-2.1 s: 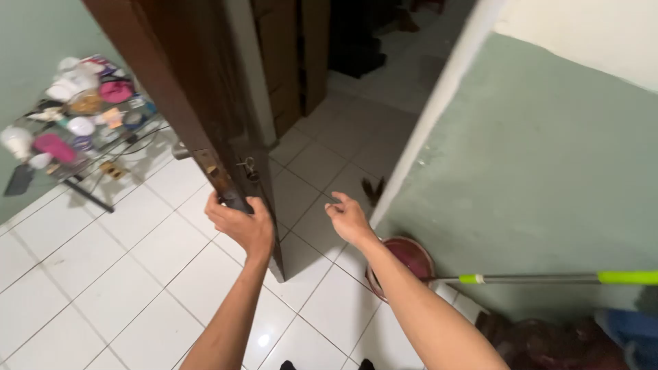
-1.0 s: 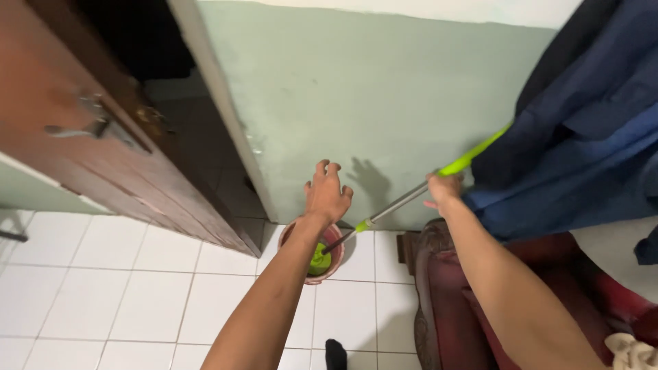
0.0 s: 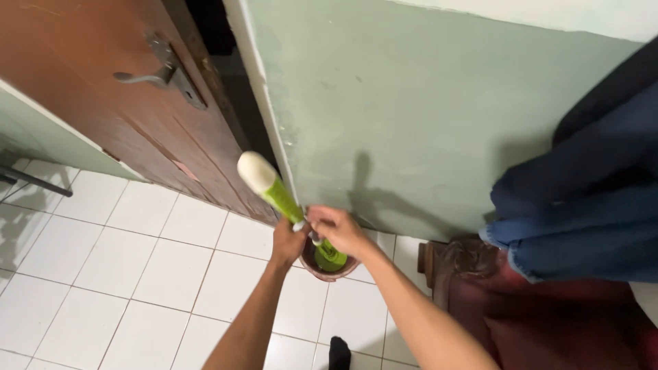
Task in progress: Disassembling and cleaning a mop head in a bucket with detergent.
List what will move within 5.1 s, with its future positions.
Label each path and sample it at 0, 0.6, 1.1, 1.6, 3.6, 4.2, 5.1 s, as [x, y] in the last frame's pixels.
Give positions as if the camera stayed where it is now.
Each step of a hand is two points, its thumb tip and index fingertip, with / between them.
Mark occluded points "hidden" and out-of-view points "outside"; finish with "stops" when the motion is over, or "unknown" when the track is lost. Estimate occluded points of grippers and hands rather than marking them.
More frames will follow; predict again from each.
steel and green mop handle with disc: [304, 227] [292, 245] [290, 249] [279, 249] [234, 275] outside outside
maroon plastic bucket: [330, 256] [330, 256] [330, 256] [331, 264] hidden hidden outside
grey string mop head with white ring: hidden hidden hidden [322, 268] [287, 320] outside outside
left hand: [314, 219]/[305, 203] [297, 240]/[294, 236] [300, 253]/[299, 248] [301, 259]/[300, 256] [251, 288]/[248, 279] outside outside
right hand: [311, 222]/[305, 207] [324, 264]/[326, 257] [330, 276]/[339, 271] [334, 292]/[334, 295] unknown

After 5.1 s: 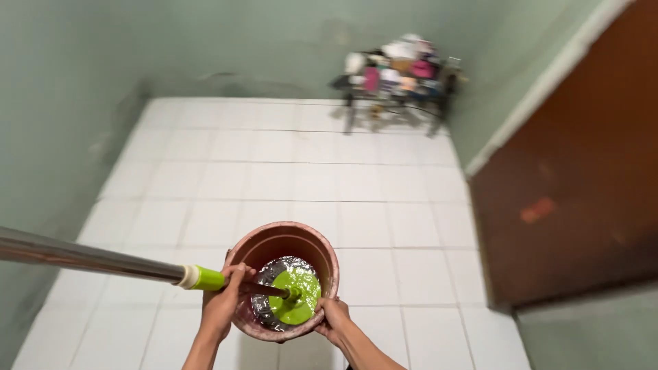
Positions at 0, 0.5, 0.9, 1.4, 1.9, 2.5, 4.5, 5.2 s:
steel and green mop handle with disc: [193, 277] [176, 352] outside outside outside outside outside outside
maroon plastic bucket: [282, 281] [256, 280] [242, 281] [203, 306] [189, 326] outside outside outside
grey string mop head with white ring: [281, 291] [255, 297] [242, 304] [221, 318] [209, 336] outside hidden hidden
left hand: [243, 268]/[252, 268] [200, 325]/[213, 321] [180, 348]/[197, 353] [144, 364]/outside [131, 364]/outside [105, 369]/outside outside outside
right hand: [319, 308]/[319, 302] [294, 292]/[295, 290] [286, 293]/[286, 291] [273, 320]/[274, 317] [268, 342]/[267, 336] [226, 368]/[226, 367] unknown

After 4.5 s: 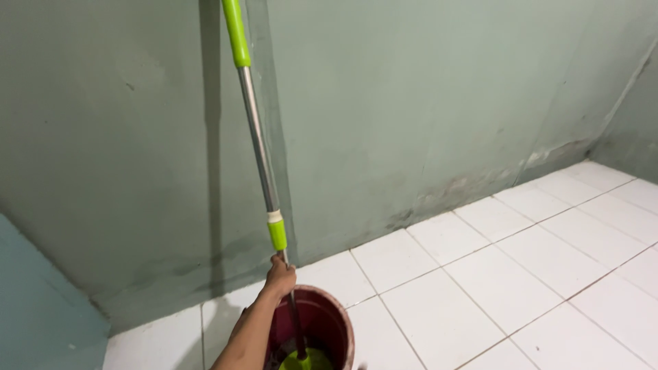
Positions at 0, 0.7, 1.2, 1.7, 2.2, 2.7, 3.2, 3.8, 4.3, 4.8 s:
steel and green mop handle with disc: [273, 216] [324, 221] stops
green detergent sachet: hidden hidden hidden hidden outside outside outside [201, 272] [334, 250] [358, 268]
left hand: [291, 265]/[279, 254] [261, 252]/[235, 231] outside outside outside outside outside [192, 179]/[174, 189] [328, 208]/[312, 221] [348, 251]/[343, 247]

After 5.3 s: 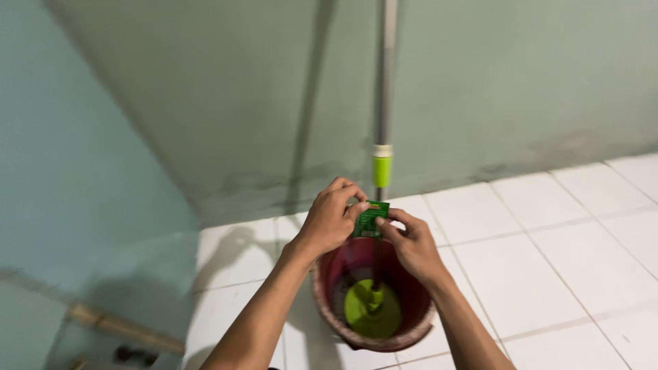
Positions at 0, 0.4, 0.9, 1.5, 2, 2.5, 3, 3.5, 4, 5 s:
steel and green mop handle with disc: [382, 151] [382, 151] [382, 151] [382, 151] [382, 151] [382, 151] [382, 151] [398, 137] [467, 125] [487, 185]
grey string mop head with white ring: hidden hidden hidden hidden hidden hidden [354, 308] [375, 288] [375, 277] [357, 248]
green detergent sachet: [371, 219] [207, 202] outside outside outside outside hidden hidden hidden hidden
left hand: [363, 204]/[361, 202] [176, 189]/[172, 167] outside outside [7, 195]/outside outside [331, 209]/[335, 204] [365, 245]/[368, 241] [363, 258]/[361, 254] [357, 221]/[356, 219]
right hand: [379, 223]/[371, 217] [231, 192]/[232, 200] outside [12, 171]/[31, 168] [36, 177]/[55, 169] [128, 171]/[139, 151] [391, 226]/[398, 212] [387, 234]/[392, 249] [432, 214]/[426, 235] [456, 230]/[458, 249]

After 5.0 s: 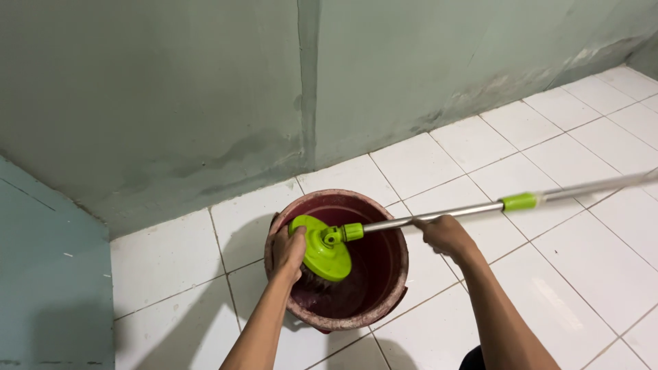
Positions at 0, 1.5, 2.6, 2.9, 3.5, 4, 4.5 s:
steel and green mop handle with disc: [522, 201] [471, 238] [503, 229] [533, 224] [528, 229] [541, 227] [529, 233]
grey string mop head with white ring: [311, 269] [322, 246] [312, 259] [315, 252] [322, 252] [318, 245] [312, 237]
left hand: [303, 228]/[300, 224] [328, 215]/[336, 222] [327, 235]/[328, 237] [325, 235]/[323, 237] [320, 236]/[325, 239] [323, 235]/[325, 236] [307, 232]/[306, 236]
right hand: [414, 217]/[418, 237] [339, 231]/[338, 212] [386, 186]/[388, 194] [428, 170]/[427, 184] [421, 198]/[416, 204] [441, 211]/[437, 214] [416, 262]/[414, 262]

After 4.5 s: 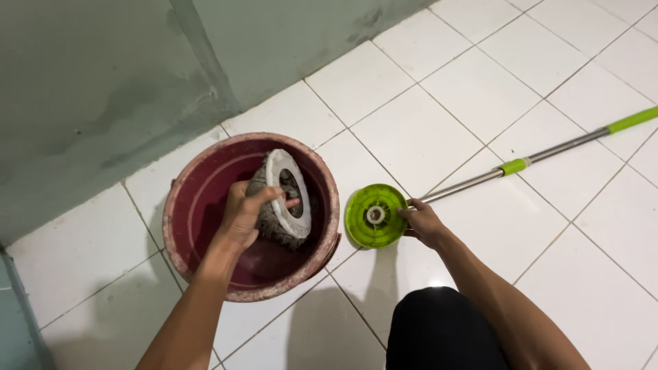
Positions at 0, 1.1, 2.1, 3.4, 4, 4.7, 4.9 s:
steel and green mop handle with disc: [514, 165] [531, 199] stops
grey string mop head with white ring: [282, 198] [270, 182] [287, 174] [286, 186] [271, 189] [281, 178] [281, 179]
left hand: [278, 193]/[278, 197] [221, 164]/[241, 153] [287, 193]/[281, 178] [266, 189]/[239, 179] [225, 182]/[241, 177] [268, 194]/[266, 159] [284, 208]/[276, 164]
right hand: [400, 208]/[398, 207] [295, 198]/[291, 175] [309, 178]/[301, 170] [294, 187]/[289, 187] [258, 239]/[276, 199] [312, 179]/[305, 163] [303, 167]/[297, 156]

